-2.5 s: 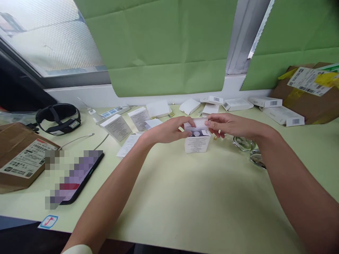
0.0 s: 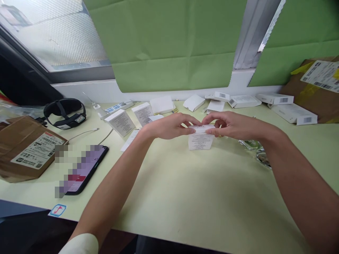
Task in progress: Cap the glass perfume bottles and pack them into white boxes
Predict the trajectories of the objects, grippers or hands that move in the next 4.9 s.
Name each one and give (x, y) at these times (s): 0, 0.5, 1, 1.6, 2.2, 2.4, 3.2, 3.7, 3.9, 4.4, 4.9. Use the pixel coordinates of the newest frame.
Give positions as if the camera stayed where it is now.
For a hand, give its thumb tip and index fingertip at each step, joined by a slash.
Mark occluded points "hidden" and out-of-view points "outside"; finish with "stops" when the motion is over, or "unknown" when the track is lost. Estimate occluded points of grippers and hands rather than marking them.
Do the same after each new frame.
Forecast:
white perfume box with printed text: (201, 138) (201, 138) (201, 139) (201, 139) (201, 139) (201, 138) (204, 137) (200, 137) (191, 128) (166, 98) (168, 104)
left hand: (195, 131)/(202, 128) (195, 132)/(203, 128) (199, 129)/(203, 128) (198, 131)/(204, 128) (204, 129)/(206, 129) (204, 130)/(207, 129) (206, 141)/(214, 122) (200, 131)/(203, 122) (190, 121)/(193, 110) (163, 91)/(162, 83) (165, 98)/(166, 93)
right hand: (207, 132)/(204, 129) (207, 130)/(203, 130) (207, 129)/(201, 129) (206, 130)/(201, 128) (205, 131)/(202, 126) (204, 128)/(202, 126) (236, 99)/(231, 99) (243, 96)/(240, 93) (244, 95)/(241, 91) (242, 95)/(239, 94) (241, 97)/(237, 94)

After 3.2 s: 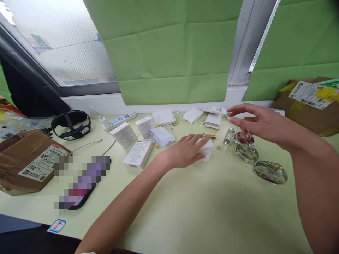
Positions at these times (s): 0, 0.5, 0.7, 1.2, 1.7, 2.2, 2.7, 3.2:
white perfume box with printed text: (203, 150) (199, 150) (191, 141) (168, 113) (169, 118) (169, 118) stops
left hand: (205, 154)/(212, 137) (199, 145)/(202, 136) (190, 135)/(192, 125) (166, 107)/(165, 99) (167, 113)/(168, 107) (166, 114)/(168, 109) stops
right hand: (229, 119)/(226, 116) (235, 115)/(234, 111) (236, 115)/(234, 110) (235, 115)/(232, 112) (234, 116)/(231, 112) (233, 118)/(229, 112) stops

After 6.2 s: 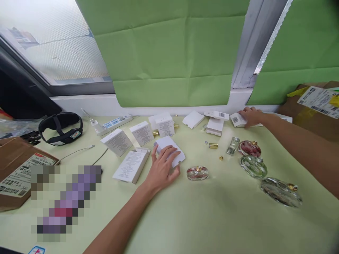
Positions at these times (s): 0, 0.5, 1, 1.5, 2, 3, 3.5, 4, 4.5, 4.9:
white box with flower picture: hidden (254, 139) (217, 170) (208, 174) (207, 176) (208, 183) (206, 185) (206, 186) (206, 189) (214, 196)
round glass bottle with pink flowers: (198, 173) (199, 169) (196, 163) (192, 155) stops
left hand: (177, 164)/(181, 154) (199, 176)/(195, 167) (183, 151)/(184, 145) (191, 164)/(191, 163) (191, 165)/(190, 164) (193, 167)/(192, 164) (194, 167)/(192, 165) (193, 167)/(195, 170) (194, 169)/(195, 169) (194, 187)/(190, 180)

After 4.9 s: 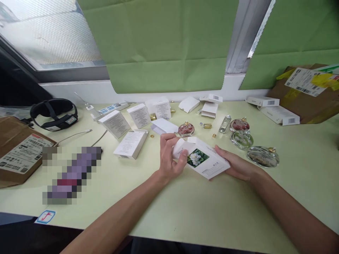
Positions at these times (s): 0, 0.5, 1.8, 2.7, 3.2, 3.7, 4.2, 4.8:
white box with flower picture: (204, 159) (204, 154) (205, 168) (204, 157) (204, 160) (206, 158) (205, 155) (205, 155)
left hand: (187, 150)/(184, 145) (190, 151)/(189, 145) (200, 153)/(193, 150) (196, 146)/(188, 142) (189, 145)/(187, 145) (207, 176)/(205, 150) (205, 169)/(204, 148) (205, 168)/(203, 149)
right hand: (213, 146)/(196, 152) (210, 169)/(201, 140) (204, 160)/(202, 148) (207, 144)/(210, 141) (210, 144)/(212, 138) (221, 145)/(218, 142) (273, 164)/(272, 152) (269, 169)/(267, 154)

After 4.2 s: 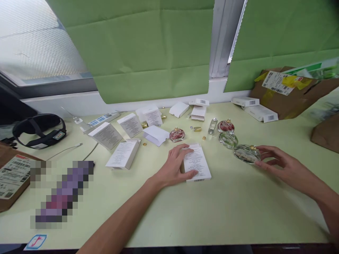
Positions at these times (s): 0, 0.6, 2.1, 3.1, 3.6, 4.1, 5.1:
round glass bottle with greyish pattern and gold top: (247, 154) (248, 157) (252, 138) stops
round glass bottle with white flower and green leaves: (212, 126) (212, 126) (212, 126) (210, 119) (211, 130) (224, 123) (206, 163)
left hand: (196, 173)/(194, 152) (196, 171)/(194, 153) (196, 173)/(194, 152) (196, 175)/(194, 153) (197, 177)/(194, 153) (203, 182)/(200, 154) (191, 123)/(194, 120)
right hand: (257, 160)/(256, 149) (254, 166)/(252, 152) (243, 124)/(249, 105) (212, 127)/(207, 102) (221, 139)/(201, 105) (222, 136)/(218, 102) (214, 177)/(194, 153)

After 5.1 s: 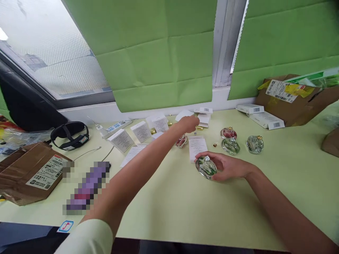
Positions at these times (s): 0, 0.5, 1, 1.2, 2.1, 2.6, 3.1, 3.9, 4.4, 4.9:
round glass bottle with white flower and green leaves: (206, 167) (200, 166) (195, 166) (193, 166) (193, 166) (192, 167) (193, 167) (196, 165) (192, 162) (191, 162)
small silver bottle cap: hidden hidden (187, 151) (182, 151) (196, 156) (193, 162) (193, 162) (195, 160) (192, 158) (191, 159)
left hand: (194, 130)/(198, 127) (199, 133)/(198, 130) (187, 147)/(189, 147) (183, 151)/(185, 150) (192, 166)/(192, 153) (199, 179)/(199, 161) (193, 168)/(195, 158) (192, 168)/(192, 155) (191, 167)/(190, 149) (190, 165)/(194, 152)
right hand: (213, 180)/(196, 157) (204, 177)/(190, 159) (192, 171)/(187, 157) (193, 174)/(189, 151) (198, 159)/(196, 155) (198, 163)/(192, 161) (199, 166)/(192, 159) (201, 175)/(191, 150) (197, 167)/(190, 154) (198, 163)/(191, 155)

